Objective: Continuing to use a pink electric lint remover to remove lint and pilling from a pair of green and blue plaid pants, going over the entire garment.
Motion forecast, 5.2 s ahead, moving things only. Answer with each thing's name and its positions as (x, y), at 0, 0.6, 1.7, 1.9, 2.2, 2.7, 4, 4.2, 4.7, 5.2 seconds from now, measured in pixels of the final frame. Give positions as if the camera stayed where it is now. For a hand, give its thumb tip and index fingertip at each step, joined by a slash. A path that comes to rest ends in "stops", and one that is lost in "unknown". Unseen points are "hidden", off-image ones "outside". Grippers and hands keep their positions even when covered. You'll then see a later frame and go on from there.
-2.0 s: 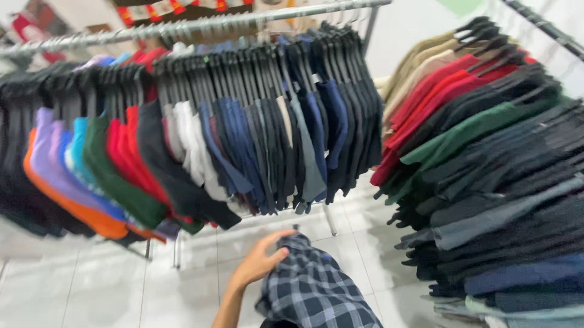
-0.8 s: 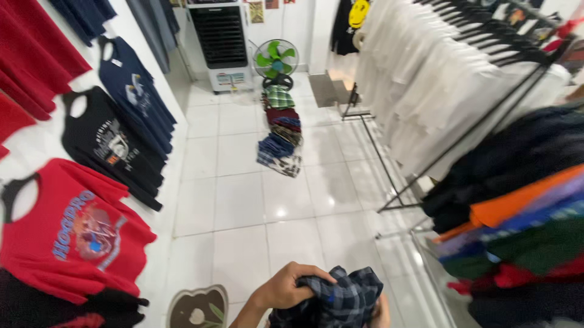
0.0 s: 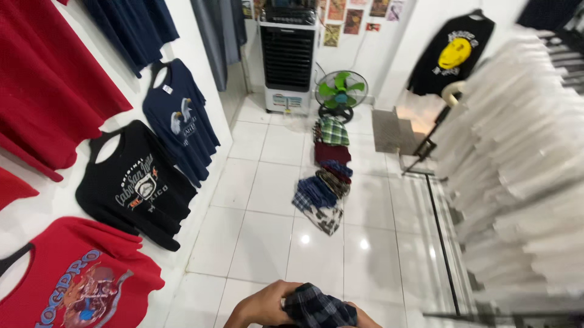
dark blue plaid pants: (318, 308) (289, 206) (271, 76) (271, 63) (269, 36) (273, 11) (288, 23) stops
pink electric lint remover: hidden outside outside outside outside outside (317, 11) (321, 9) (317, 8) (307, 4)
left hand: outside/(307, 304) (281, 203)/(283, 191) (261, 33)/(258, 36) (260, 20)/(258, 24) outside/(259, 2) outside (302, 9)/(301, 5) (295, 5)/(295, 1) (287, 4)/(290, 2) (288, 4)/(290, 2)
right hand: (334, 327)/(331, 312) (292, 192)/(292, 196) (300, 86)/(303, 86) (299, 76)/(300, 74) (297, 44)/(296, 46) outside (315, 14)/(318, 18) (317, 15)/(325, 14) (319, 9)/(321, 13) (309, 7)/(311, 8)

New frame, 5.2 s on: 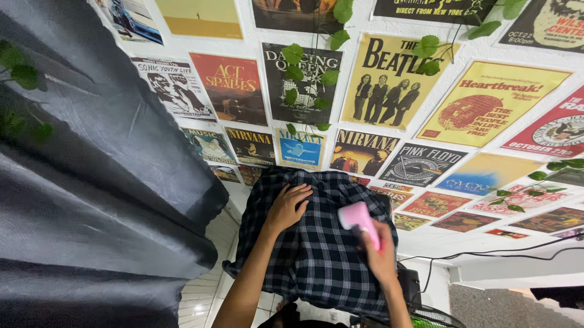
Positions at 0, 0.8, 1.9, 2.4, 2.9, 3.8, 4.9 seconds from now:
pink electric lint remover: (360, 222) (329, 226) (318, 232) (324, 241) (330, 240) (344, 244) (347, 235)
right hand: (364, 238)/(368, 226) (325, 245)/(334, 222) (319, 255)/(319, 226) (330, 265)/(325, 235) (335, 266)/(331, 237) (347, 269)/(345, 242) (349, 259)/(350, 236)

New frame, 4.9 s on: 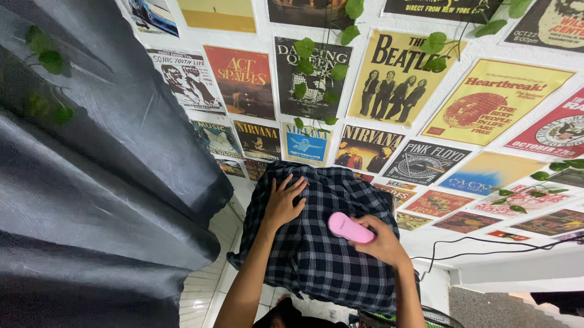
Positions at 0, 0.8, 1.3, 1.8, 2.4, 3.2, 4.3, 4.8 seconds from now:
pink electric lint remover: (349, 229) (325, 200) (326, 200) (329, 210) (349, 214) (352, 217) (337, 224) (368, 228)
right hand: (351, 253)/(353, 230) (322, 220)/(329, 200) (322, 220)/(328, 201) (329, 231)/(333, 209) (348, 236)/(354, 215) (348, 238)/(354, 215) (336, 250)/(341, 223) (366, 249)/(372, 228)

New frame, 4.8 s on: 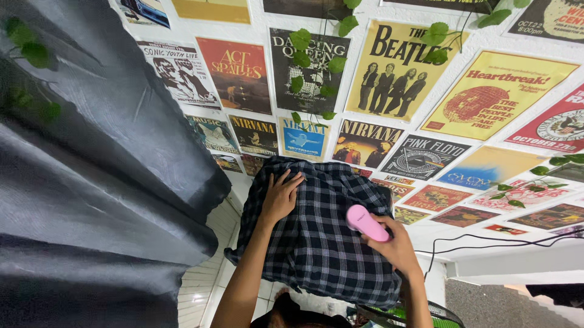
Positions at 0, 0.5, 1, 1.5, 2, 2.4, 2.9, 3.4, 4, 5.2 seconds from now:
pink electric lint remover: (366, 223) (393, 228) (351, 210) (324, 186) (342, 224) (340, 234) (339, 225) (334, 219) (336, 247) (342, 230)
left hand: (297, 192)/(306, 181) (296, 192)/(306, 181) (296, 192)/(305, 182) (297, 193)/(300, 181) (306, 198)/(304, 181) (316, 199)/(309, 176) (315, 213)/(319, 199) (316, 205)/(322, 190) stops
right hand: (364, 244)/(370, 223) (389, 247)/(397, 225) (349, 232)/(356, 207) (324, 207)/(331, 188) (344, 247)/(344, 225) (341, 253)/(342, 229) (344, 244)/(346, 222) (336, 242)/(336, 214) (339, 270)/(334, 245) (349, 254)/(342, 229)

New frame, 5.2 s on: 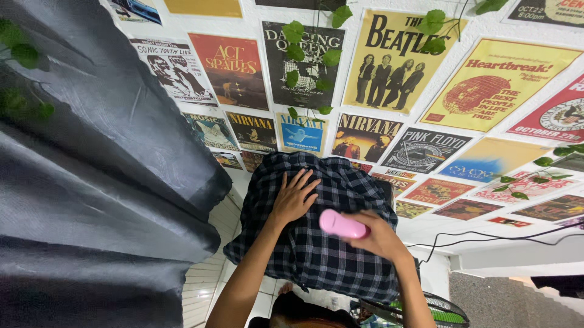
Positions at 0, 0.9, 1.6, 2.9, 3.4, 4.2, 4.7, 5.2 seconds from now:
pink electric lint remover: (342, 225) (344, 209) (360, 232) (368, 228) (358, 219) (344, 218) (342, 221) (344, 231)
left hand: (317, 198)/(321, 185) (317, 198)/(321, 185) (317, 198)/(321, 185) (317, 198)/(321, 185) (317, 198)/(321, 185) (318, 212)/(322, 185) stops
right hand: (349, 248)/(342, 224) (348, 228)/(344, 203) (367, 251)/(360, 227) (372, 246)/(366, 223) (359, 238)/(355, 216) (346, 234)/(342, 213) (347, 238)/(341, 218) (349, 245)/(343, 227)

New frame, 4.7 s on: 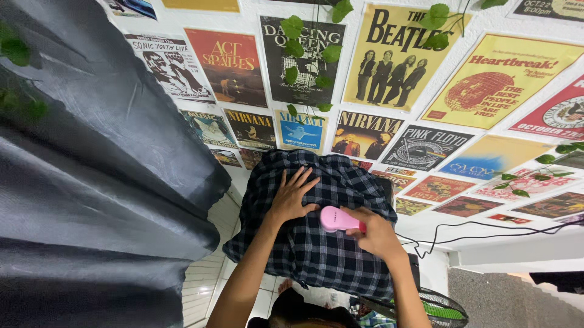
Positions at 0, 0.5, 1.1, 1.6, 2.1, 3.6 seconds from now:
pink electric lint remover: (341, 220) (343, 229) (345, 235) (350, 234) (339, 241) (346, 212)
left hand: (318, 211)/(321, 183) (319, 210)/(321, 183) (321, 210)/(321, 182) (320, 210)/(320, 182) (319, 209)/(320, 182) (327, 261)/(322, 254)
right hand: (346, 237)/(340, 216) (349, 244)/(342, 225) (356, 251)/(344, 230) (362, 249)/(346, 228) (357, 254)/(337, 233) (358, 223)/(353, 209)

